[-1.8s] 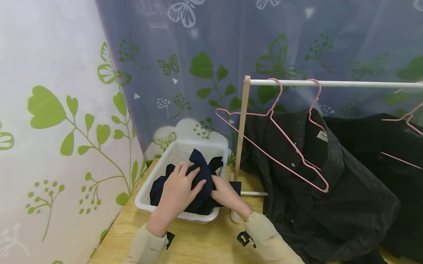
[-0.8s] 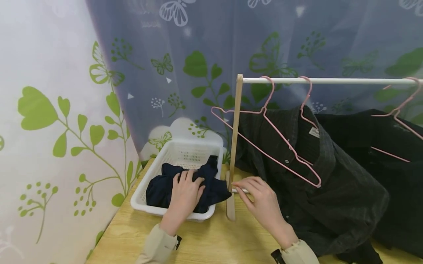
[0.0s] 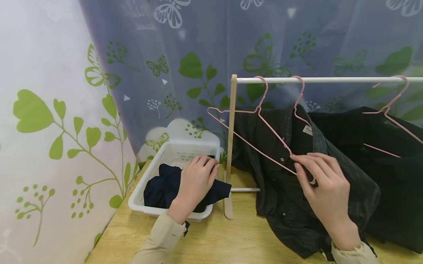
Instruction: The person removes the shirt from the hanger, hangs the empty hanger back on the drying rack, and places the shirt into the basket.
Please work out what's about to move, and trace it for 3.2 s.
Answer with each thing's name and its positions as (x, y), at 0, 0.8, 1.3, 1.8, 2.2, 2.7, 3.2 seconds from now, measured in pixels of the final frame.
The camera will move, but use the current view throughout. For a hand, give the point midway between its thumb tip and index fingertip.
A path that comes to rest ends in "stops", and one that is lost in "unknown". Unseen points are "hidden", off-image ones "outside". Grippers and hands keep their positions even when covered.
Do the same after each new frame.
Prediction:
gray pinstriped shirt: (301, 187) (304, 184) (304, 185) (309, 177) (320, 181) (317, 202) (314, 211)
pink wire hanger: (296, 117) (296, 116) (297, 117) (318, 107) (340, 115) (330, 151) (329, 171)
left hand: (219, 163) (229, 146) stops
right hand: (290, 159) (324, 150) (330, 157) (354, 150) (373, 159) (364, 192) (363, 209)

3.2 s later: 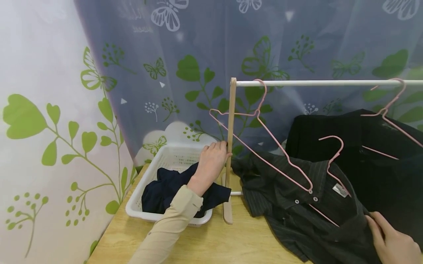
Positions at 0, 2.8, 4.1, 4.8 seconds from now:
gray pinstriped shirt: (314, 214) (289, 215) (261, 203) (260, 205)
pink wire hanger: (329, 173) (295, 193) (258, 161) (251, 162)
left hand: (228, 148) (228, 149) (186, 170) (182, 179)
right hand: (363, 212) (335, 222) (320, 196) (312, 189)

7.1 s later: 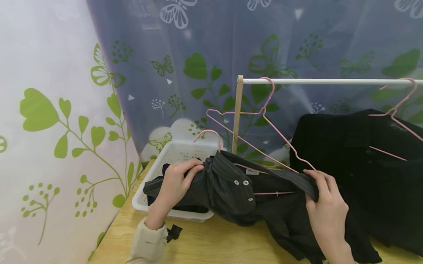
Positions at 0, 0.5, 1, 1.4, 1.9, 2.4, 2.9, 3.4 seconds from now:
pink wire hanger: (223, 159) (223, 159) (224, 159) (227, 152) (230, 152) (240, 166) (244, 170) (276, 166)
left hand: (205, 166) (201, 163) (201, 161) (203, 157) (205, 159) (214, 167) (216, 170) (206, 170)

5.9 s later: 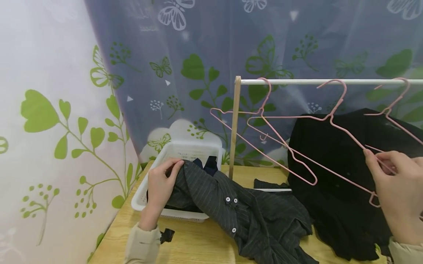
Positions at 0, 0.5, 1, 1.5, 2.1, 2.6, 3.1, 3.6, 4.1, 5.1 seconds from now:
gray pinstriped shirt: (243, 213) (242, 212) (243, 212) (244, 213) (256, 217) (258, 222) (254, 220) (258, 224) (262, 224) (261, 225)
pink wire hanger: (330, 120) (316, 106) (310, 115) (308, 114) stops
left hand: (186, 160) (186, 162) (186, 163) (195, 162) (244, 175) (255, 200) (214, 187) (231, 210) (251, 231) (242, 219)
right hand: (365, 154) (349, 137) (344, 144) (349, 151) (294, 190) (272, 204) (282, 209) (272, 213) (265, 221) (265, 223)

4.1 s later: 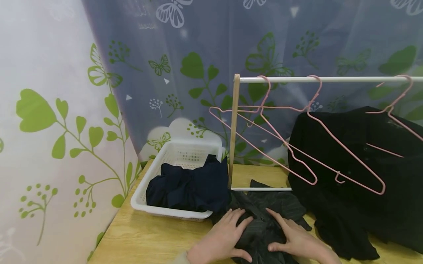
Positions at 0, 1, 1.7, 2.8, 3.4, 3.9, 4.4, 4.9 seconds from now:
gray pinstriped shirt: (262, 224) (261, 224) (260, 227) (185, 156) (185, 171) (185, 170) (181, 166) (180, 164)
left hand: (250, 230) (242, 218) (243, 215) (183, 157) (189, 166) (188, 160) (195, 172) (196, 164)
right hand: (264, 220) (264, 222) (261, 219) (205, 157) (200, 167) (199, 183) (200, 173) (206, 173)

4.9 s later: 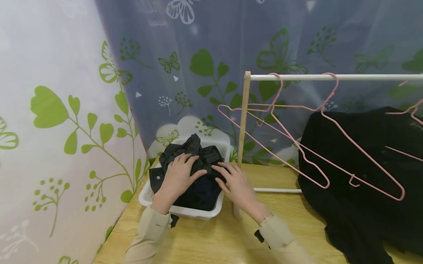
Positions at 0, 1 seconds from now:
left hand: (203, 163) (231, 158)
right hand: (214, 172) (297, 189)

